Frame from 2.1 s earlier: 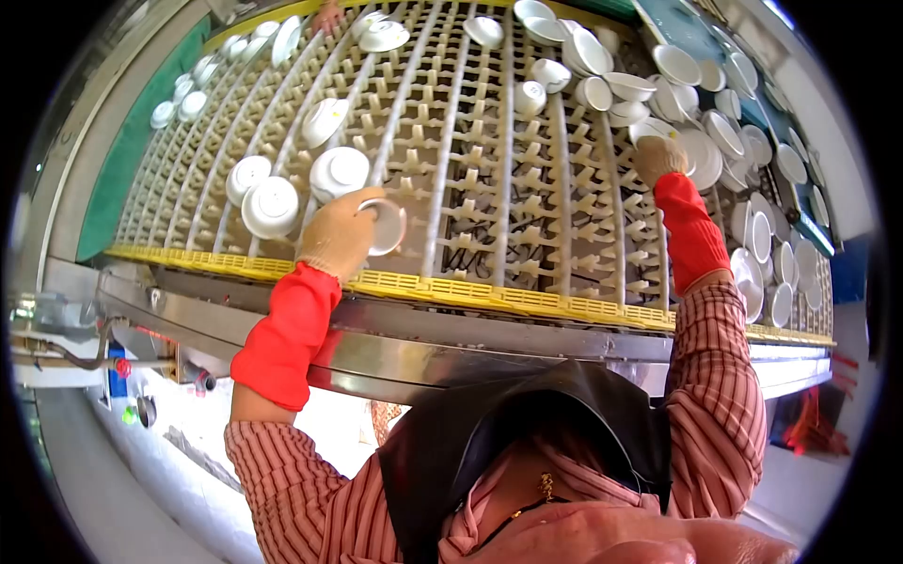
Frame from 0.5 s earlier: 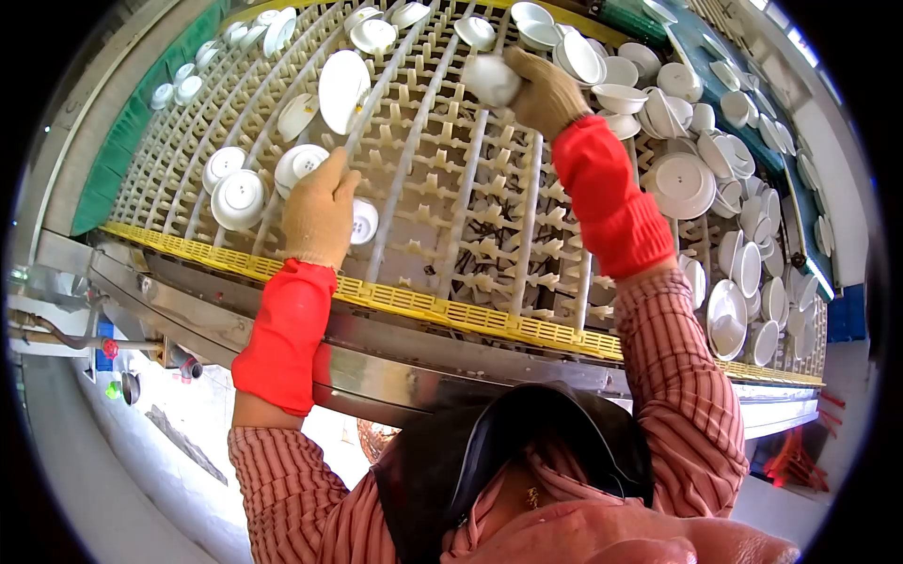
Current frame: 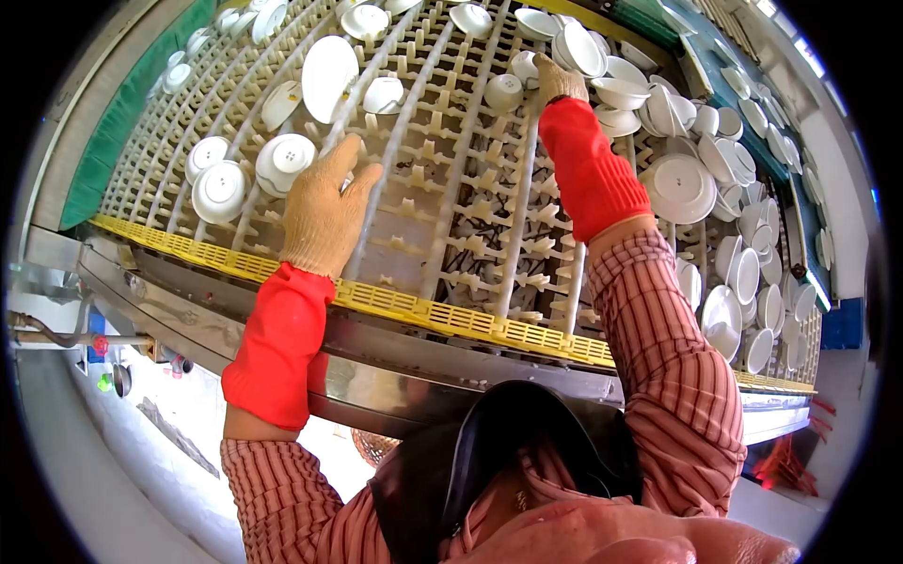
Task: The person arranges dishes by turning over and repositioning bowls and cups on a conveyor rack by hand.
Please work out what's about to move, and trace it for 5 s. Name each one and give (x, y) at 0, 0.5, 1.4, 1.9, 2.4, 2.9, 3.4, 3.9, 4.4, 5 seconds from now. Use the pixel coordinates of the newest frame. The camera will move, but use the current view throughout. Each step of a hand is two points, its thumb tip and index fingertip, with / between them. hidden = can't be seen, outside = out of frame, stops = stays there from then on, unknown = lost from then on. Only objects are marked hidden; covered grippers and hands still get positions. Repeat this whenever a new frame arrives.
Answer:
small white cup: hidden (465, 46) (445, 105) stops
white bowl: (621, 92) (621, 92) (504, 170) (503, 158) stops
white bowl: hidden hidden hidden hidden (574, 249) (561, 258) (403, 178) stops
dark-rimmed white cup: hidden hidden hidden hidden (579, 221) (586, 195) (586, 195) (600, 201) (497, 230) (501, 259)
small white cup: hidden hidden hidden hidden hidden (648, 100) (624, 188) (559, 138) stops
white bowl: hidden hidden hidden hidden hidden hidden hidden (659, 224) (675, 244) (563, 191)
left hand: (376, 170)/(357, 149) (389, 176)/(369, 149) (431, 193)/(413, 166) (486, 215)/(471, 183) (616, 334)/(599, 227) (591, 304)/(581, 280) (427, 175)/(384, 167) (619, 241)/(610, 199) (517, 195)/(508, 196) (534, 204)/(494, 210)
right hand: (535, 54)/(547, 64) (489, 61)/(493, 43) (577, 99)/(562, 103) (695, 154)/(709, 150) (616, 227)/(597, 200) (644, 95)/(660, 91) (649, 189)/(638, 173) (640, 228)/(652, 181) (675, 250)/(669, 225) (654, 189)/(657, 172)

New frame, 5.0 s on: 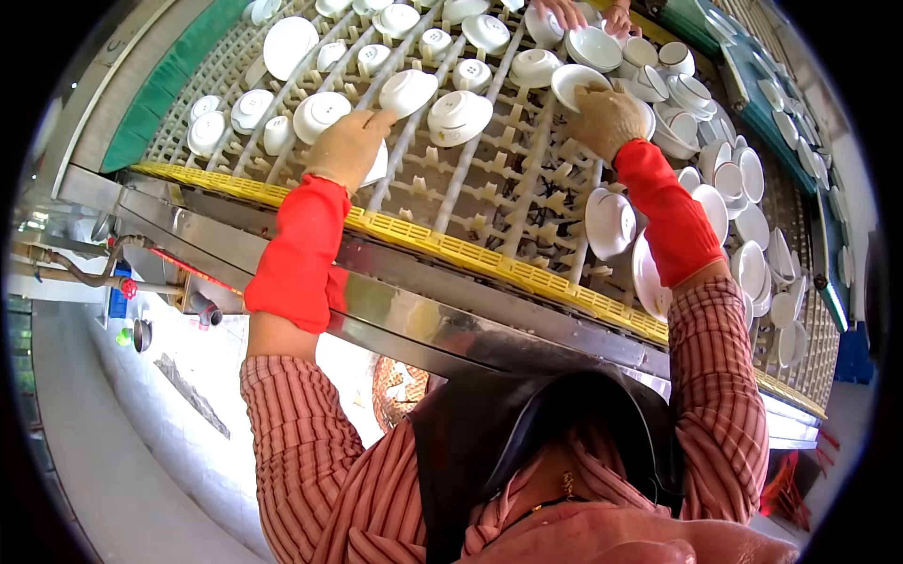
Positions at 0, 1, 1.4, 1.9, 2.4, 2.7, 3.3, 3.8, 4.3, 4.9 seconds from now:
dark-rimmed white cup: (372, 162) (361, 186) (361, 186) (361, 186) (361, 186) (361, 186) (361, 186) (361, 186) (361, 186) hidden
white bowl with yellow mark: (578, 87) (522, 130) (522, 130) (522, 130) (522, 130) (533, 124) (521, 123) stops
wide white plate: (635, 117) (635, 117) (623, 117) (417, 153) (426, 160) stops
white bowl: hidden (704, 212) (701, 207) (680, 197) (510, 204) stops
small white cup: hidden (702, 303) (702, 303) (702, 303) (702, 303) (702, 303) (702, 303) (711, 246) (706, 215) (639, 189)
dark-rimmed white cup: hidden hidden hidden hidden hidden hidden hidden (703, 169) (705, 185) (633, 171)
left hand: (388, 111)/(377, 127) (626, 275)/(639, 207) (617, 145)/(595, 120) (412, 117)/(377, 115) (511, 138)/(487, 85) (566, 168)/(546, 110) (627, 246)/(659, 209) (684, 268)/(690, 207) (694, 232)/(683, 182) (612, 213)/(623, 187)
right hand: (574, 113)/(580, 97) (684, 240)/(696, 211) (680, 231)/(691, 217) (684, 213)/(707, 177) (654, 194)/(662, 167) (664, 206)/(671, 197) (684, 148)/(696, 126) (690, 187)/(707, 165) (695, 202)/(706, 200) (677, 190)/(687, 167)

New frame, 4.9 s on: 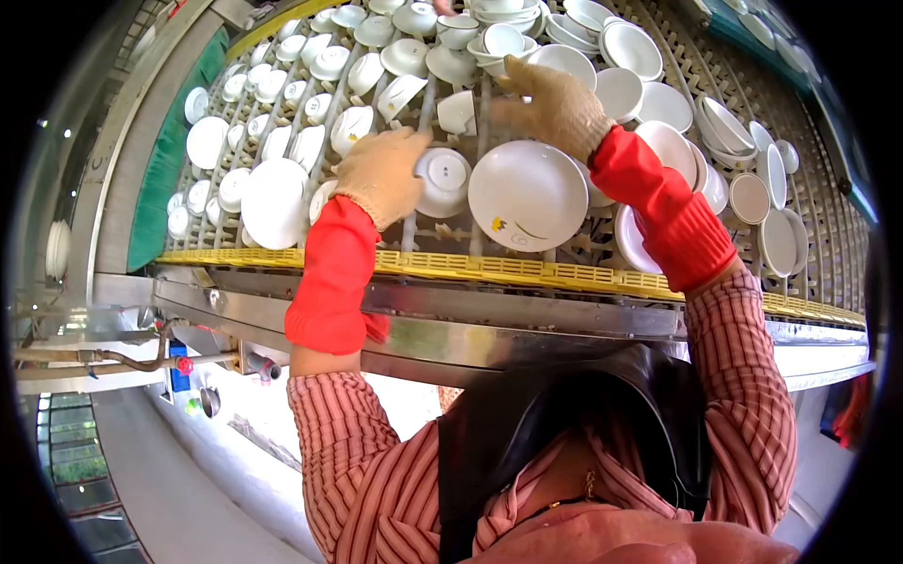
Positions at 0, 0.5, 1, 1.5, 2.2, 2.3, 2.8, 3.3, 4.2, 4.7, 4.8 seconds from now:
white plate with yellow print: (528, 196) (535, 169) (342, 198) (362, 185) stops
small white cup: (439, 133) (394, 150) (394, 150) hidden hidden hidden hidden hidden hidden hidden hidden
white bowl: (617, 94) (616, 95) (593, 137) (521, 209) stops
white bowl: hidden hidden hidden (628, 106) (565, 97) (521, 107) (499, 138) (499, 138) (504, 143) (519, 139) (519, 139)
shallow white bowl: hidden (516, 55) (516, 55) (516, 55) (516, 55) (516, 55) (516, 55) (533, 54) (525, 71) stops
brown-rimmed white cup: (749, 199) (749, 199) (749, 199) (749, 199) (749, 199) (749, 199) (749, 199) (749, 199) (736, 199) (730, 199) (735, 186)
left hand: (421, 172)/(430, 140) (502, 192)/(509, 178) (347, 182)/(343, 191) (511, 140)/(469, 95) (448, 83)/(422, 63) (428, 70)/(393, 44) (474, 74)/(433, 72) (514, 41)/(501, 32) (535, 98)/(519, 92) (675, 171)/(661, 123) (675, 172)/(661, 124)
right hand: (503, 107)/(508, 76) (556, 113)/(573, 115) (597, 149)/(591, 81) (603, 174)/(599, 128) (604, 108)/(605, 66) (585, 107)/(585, 84) (703, 132)/(702, 125) (761, 149)/(764, 136) (711, 207)/(713, 159) (730, 194)/(728, 165) (736, 173)/(740, 146)

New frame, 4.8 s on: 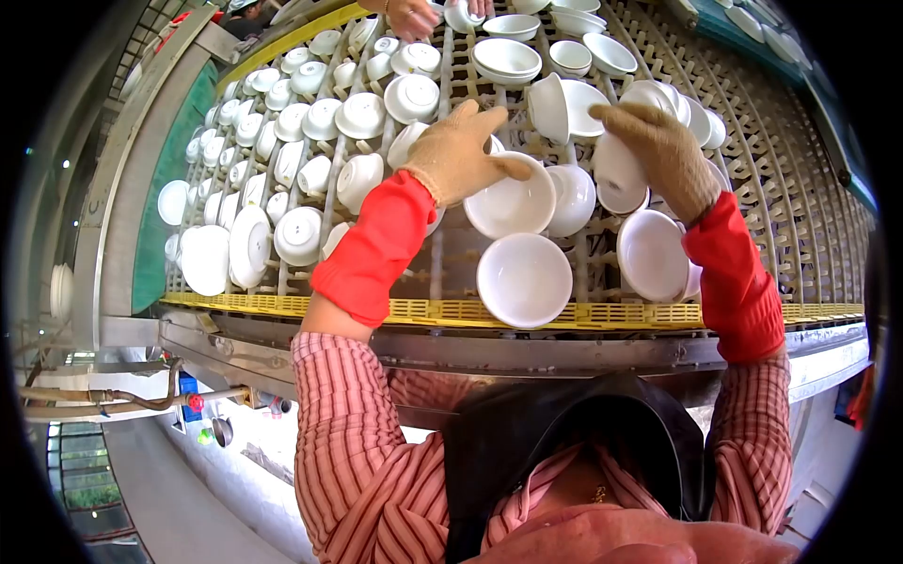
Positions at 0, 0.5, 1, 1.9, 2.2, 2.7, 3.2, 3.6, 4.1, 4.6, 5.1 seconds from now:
white bowl: (509, 196) (488, 227) (488, 233) (504, 237) (504, 237) (504, 237) (504, 237) (504, 237) (504, 237) (504, 237) hidden
white bowl: (523, 279) (523, 279) (523, 279) (523, 279) (523, 279) (523, 279) (523, 279) (523, 279) (523, 279) (530, 245) (504, 232)
white bowl with yellow mark: hidden hidden (690, 187) (690, 187) (690, 187) (714, 135) (652, 139) stops
white bowl: hidden hidden hidden hidden hidden (764, 283) (764, 283) (761, 280) (763, 256) (749, 238) (753, 242)
brown-rimmed white cup: (619, 166) (473, 113) stops
small white cup: hidden (473, 144) (473, 144) (510, 161) (543, 155) (598, 162) stops
white bowl: (547, 109) (547, 109) (547, 109) (553, 103) (580, 120) (557, 115) (534, 132) (513, 148) (484, 171) (484, 171) hidden
left hand: (520, 173)/(500, 120) (464, 204)/(474, 180) (495, 265)/(474, 214) (496, 128)/(507, 124) (520, 134)/(545, 108) (602, 121)/(624, 113) (567, 114)/(548, 93) (542, 116)/(528, 87) (362, 236)/(335, 225) (587, 287)/(554, 250) (520, 172)/(508, 182)
right hand: (610, 149)/(597, 109) (555, 118)/(559, 82) (652, 118)/(633, 79) (562, 135)/(563, 120) (666, 179)/(675, 184) (721, 136)/(721, 103) (717, 180)/(718, 159) (753, 297)/(768, 240) (768, 247)/(763, 236) (759, 233)/(752, 204) (754, 243)/(757, 209)

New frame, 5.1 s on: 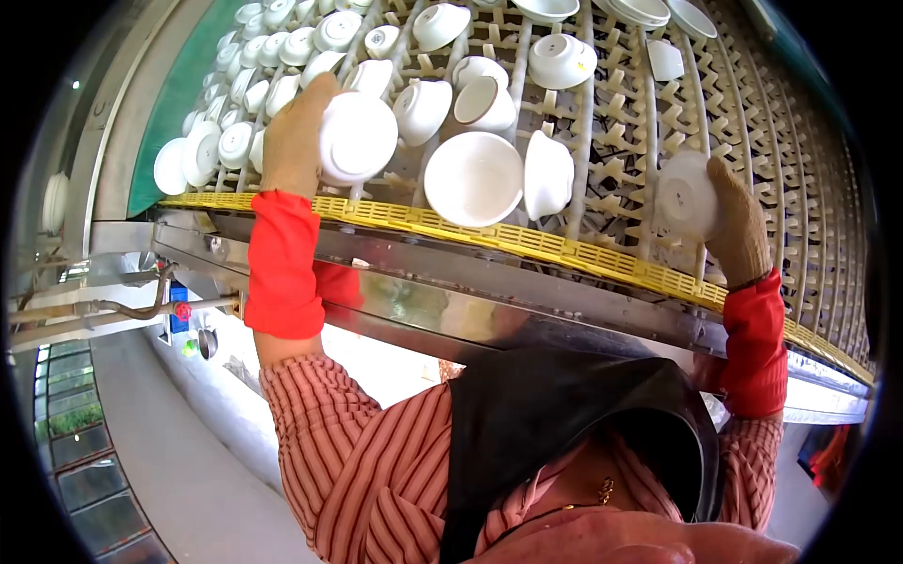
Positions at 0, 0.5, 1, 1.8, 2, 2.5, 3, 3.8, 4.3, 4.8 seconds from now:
white bowl: (474, 179) (474, 179) (474, 179) (474, 179) (474, 179) (474, 179) (479, 163) (478, 151) (418, 172) hidden
white bowl: (687, 196) (686, 179) (599, 77) (565, 117) stops
brown-rimmed white cup: (484, 103) (484, 103) (484, 103) (470, 101) (413, 100) (596, 216) (614, 200) stops
white bowl: (547, 175) (547, 175) (547, 175) (547, 175) (551, 210) (634, 134) (614, 108) stops
small white cup: (665, 59) (665, 59) (665, 59) (665, 59) (665, 59) (665, 59) (665, 59) (671, 63) (680, 125) (680, 125)
left hand: (327, 81)/(346, 92) (380, 38)/(377, 45) (423, 113)/(411, 78) (463, 87)/(473, 67) (388, 94)/(407, 58) (626, 197)/(641, 175) (560, 201)/(504, 164) (485, 133)/(452, 108) (550, 152)/(523, 113) (748, 262)/(757, 222)
right hand: (693, 200)/(703, 160) (692, 199)/(699, 147) (609, 95)/(603, 73) (517, 189)/(494, 118) (501, 223)/(498, 171) (604, 107)/(588, 84) (676, 103)/(689, 87) (670, 46)/(674, 23) (787, 244)/(789, 207) (818, 293)/(814, 283)

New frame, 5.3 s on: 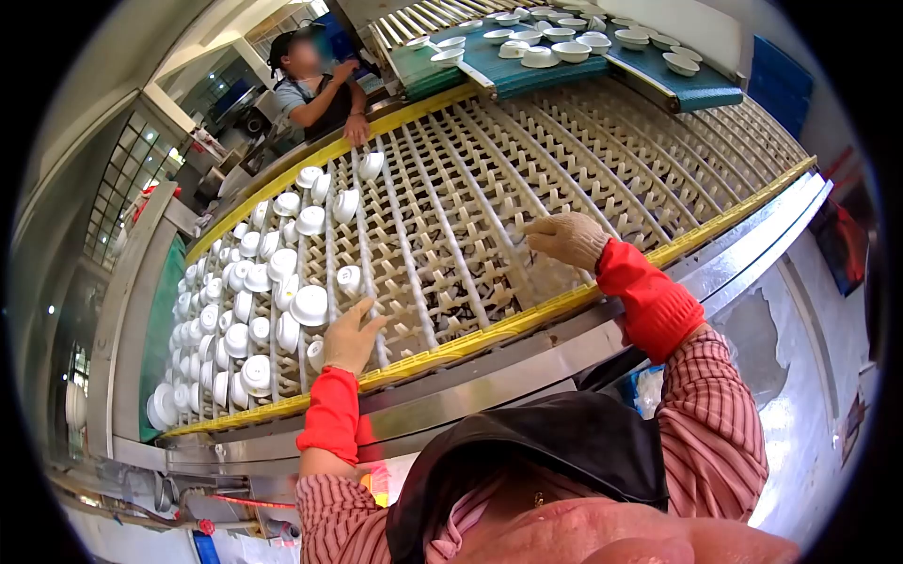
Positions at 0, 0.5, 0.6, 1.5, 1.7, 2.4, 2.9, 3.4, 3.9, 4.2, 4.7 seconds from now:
left hand: (381, 319)/(368, 302) (378, 313)/(366, 299) (380, 312)/(366, 299) (392, 303)/(373, 296) (392, 300)/(373, 292) (412, 287)/(388, 278) (422, 285)/(403, 273) (431, 280)/(408, 269) (443, 273)/(421, 263) (454, 271)/(432, 261) (468, 271)/(448, 255)
right hand: (532, 239)/(533, 236) (551, 222)/(553, 222) (556, 218)/(559, 218) (574, 217)/(571, 210) (574, 216)/(573, 211) (583, 214)/(578, 208) (597, 209)/(592, 204) (605, 204)/(601, 202) (613, 203)/(607, 201) (617, 203)/(611, 201) (625, 157)/(625, 134)

